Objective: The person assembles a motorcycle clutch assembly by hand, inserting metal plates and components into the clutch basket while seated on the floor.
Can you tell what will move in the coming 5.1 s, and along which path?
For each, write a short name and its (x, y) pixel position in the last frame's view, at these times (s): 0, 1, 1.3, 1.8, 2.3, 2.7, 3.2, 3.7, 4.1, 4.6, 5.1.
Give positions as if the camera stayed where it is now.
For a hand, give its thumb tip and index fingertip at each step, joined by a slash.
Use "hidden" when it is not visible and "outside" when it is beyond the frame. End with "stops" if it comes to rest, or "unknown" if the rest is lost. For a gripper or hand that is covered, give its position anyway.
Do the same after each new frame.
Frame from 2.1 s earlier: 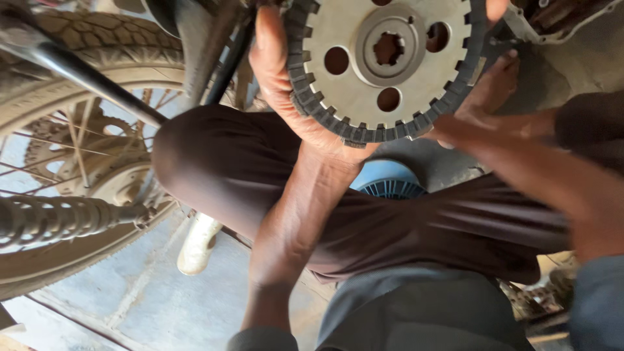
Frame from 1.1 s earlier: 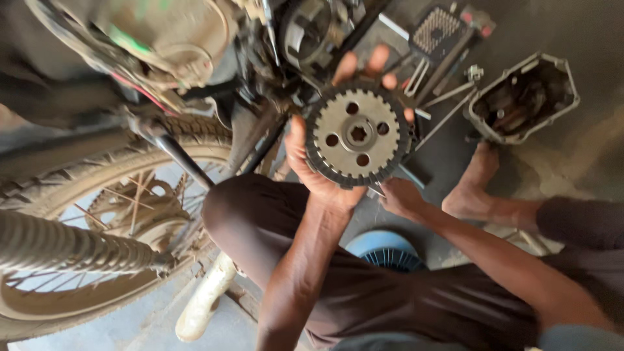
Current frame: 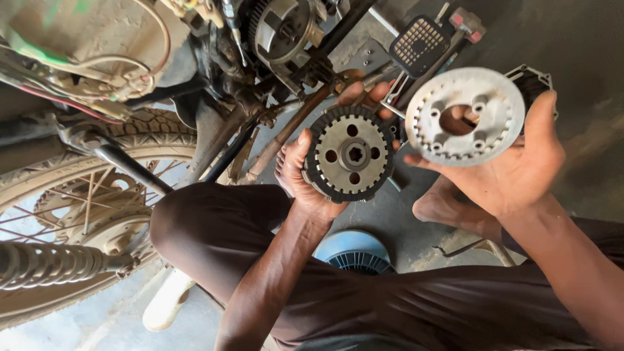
clutch hub with stacked friction plates: (353, 154) (353, 156) (361, 160) (357, 159) (354, 162) (357, 164) (359, 168) (361, 165) (363, 157) (366, 151) (391, 142)
silver clutch pressure plate: (463, 117) (380, 144) (382, 147) (370, 151) (371, 155) (377, 159) (379, 162) (378, 160) (376, 158) (378, 150) (395, 142)
left hand: (301, 135)/(358, 92) (345, 126)/(370, 101) (354, 127)/(376, 103) (350, 125)/(371, 105) (353, 127)/(373, 106) (363, 134)/(384, 108) (363, 135)/(391, 114) (376, 138)/(386, 116) (385, 140)/(379, 119) (400, 148)/(372, 123) (355, 121)/(356, 105)
right hand: (550, 94)/(441, 90) (381, 185)/(388, 165) (384, 183)/(384, 154) (382, 181)/(377, 157) (371, 188)/(376, 133) (373, 200)/(384, 135) (373, 201)/(383, 137) (373, 200)/(385, 136) (375, 199)/(385, 138) (375, 200)/(387, 156) (416, 156)/(408, 126)

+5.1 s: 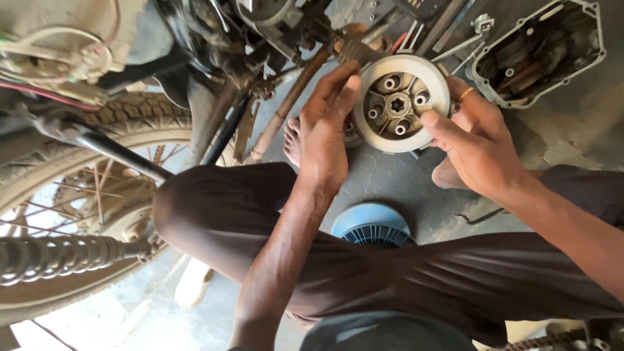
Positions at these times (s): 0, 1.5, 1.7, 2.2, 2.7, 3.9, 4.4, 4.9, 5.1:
clutch hub with stacked friction plates: (398, 104) (401, 126) (401, 128) (408, 138) (417, 147) (416, 150) (425, 175) (435, 185) (435, 187)
silver clutch pressure plate: (402, 103) (394, 133) (393, 135) (402, 148) (412, 157) (410, 157) (419, 182) (430, 193) (430, 194)
left hand: (353, 83)/(355, 65) (341, 106)/(366, 97) (343, 106)/(367, 99) (369, 124)/(390, 101) (378, 126)/(399, 107) (383, 124)/(403, 110) (402, 158)/(422, 143) (420, 171)/(436, 152) (422, 171)/(438, 153)
right hand: (427, 118)/(416, 83) (441, 152)/(456, 122) (441, 152)/(456, 126) (475, 149)/(478, 104) (465, 159)/(461, 124) (456, 154)/(463, 125) (482, 149)/(480, 116) (461, 182)/(456, 153) (461, 182)/(461, 153)

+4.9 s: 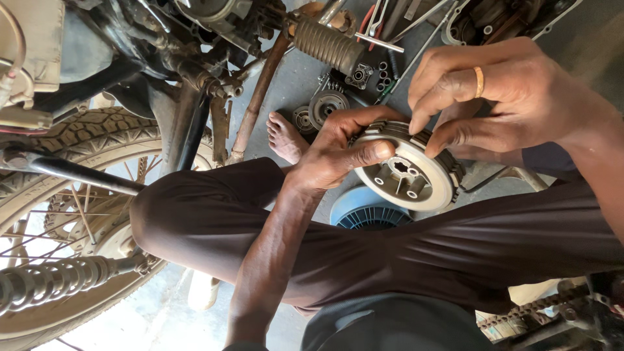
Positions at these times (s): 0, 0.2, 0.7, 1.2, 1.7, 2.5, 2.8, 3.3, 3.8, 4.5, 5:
clutch hub with stacked friction plates: (407, 162) (406, 164) (404, 158) (405, 162) (406, 158) (403, 166) (404, 165) (392, 143) (398, 147) (402, 146) (375, 108)
silver clutch pressure plate: (403, 171) (402, 171) (401, 167) (403, 171) (405, 169) (401, 177) (402, 176) (393, 155) (396, 163) (400, 163) (382, 115)
left hand: (388, 151)/(407, 128) (389, 150)/(409, 128) (395, 147)/(410, 130) (404, 156)/(410, 144) (415, 162)/(406, 155) (416, 182)/(395, 167) (416, 181)/(396, 167) (414, 150)/(396, 134) (413, 167)/(404, 145) (415, 167)/(410, 145) (387, 114)/(377, 92)
right hand: (429, 154)/(418, 126) (429, 155)/(424, 125) (433, 148)/(417, 127) (430, 133)/(417, 116) (413, 147)/(392, 130) (420, 151)/(392, 146) (418, 149)/(397, 144) (416, 131)/(387, 130) (433, 125)/(399, 131) (427, 138)/(387, 134) (383, 121)/(394, 87)

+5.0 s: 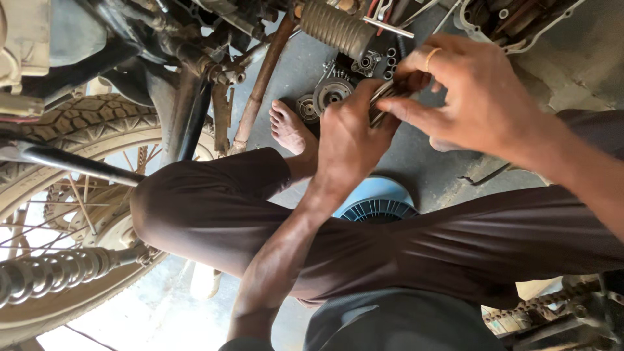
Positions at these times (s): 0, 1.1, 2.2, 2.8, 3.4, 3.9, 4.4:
clutch hub with stacked friction plates: (382, 100) (379, 92) (353, 85) (297, 58) outside outside outside
silver clutch pressure plate: (390, 108) (387, 99) (357, 82) (310, 57) outside outside outside
left hand: (395, 107)/(385, 83) (396, 94)/(381, 69) (334, 64)/(342, 71) (304, 60)/(285, 49) (265, 31)/(250, 29) (255, 21)/(232, 21) (257, 14)/(256, 10)
right hand: (390, 114)/(403, 79) (386, 82)/(402, 87) (375, 102)/(383, 77) (347, 76)/(335, 46) (282, 12)/outside outside outside

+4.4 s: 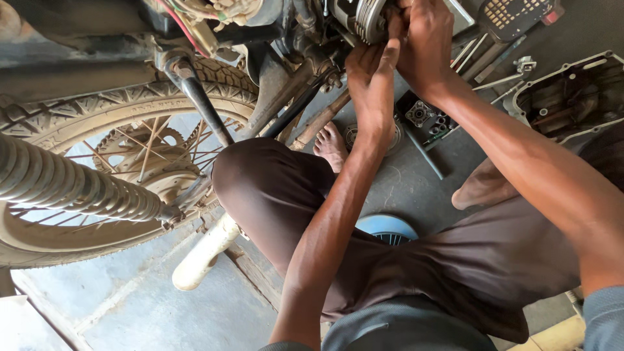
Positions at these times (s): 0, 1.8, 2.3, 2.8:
clutch hub with stacked friction plates: (369, 16) (356, 25) (359, 22) (350, 26)
silver clutch pressure plate: (380, 17) (366, 27) (366, 25) (356, 27)
left hand: (393, 43)/(383, 40) (393, 50)/(372, 33) (387, 52)/(372, 31) (392, 47)/(374, 21)
right hand: (399, 15)/(401, 13) (396, 25)/(400, 29) unknown

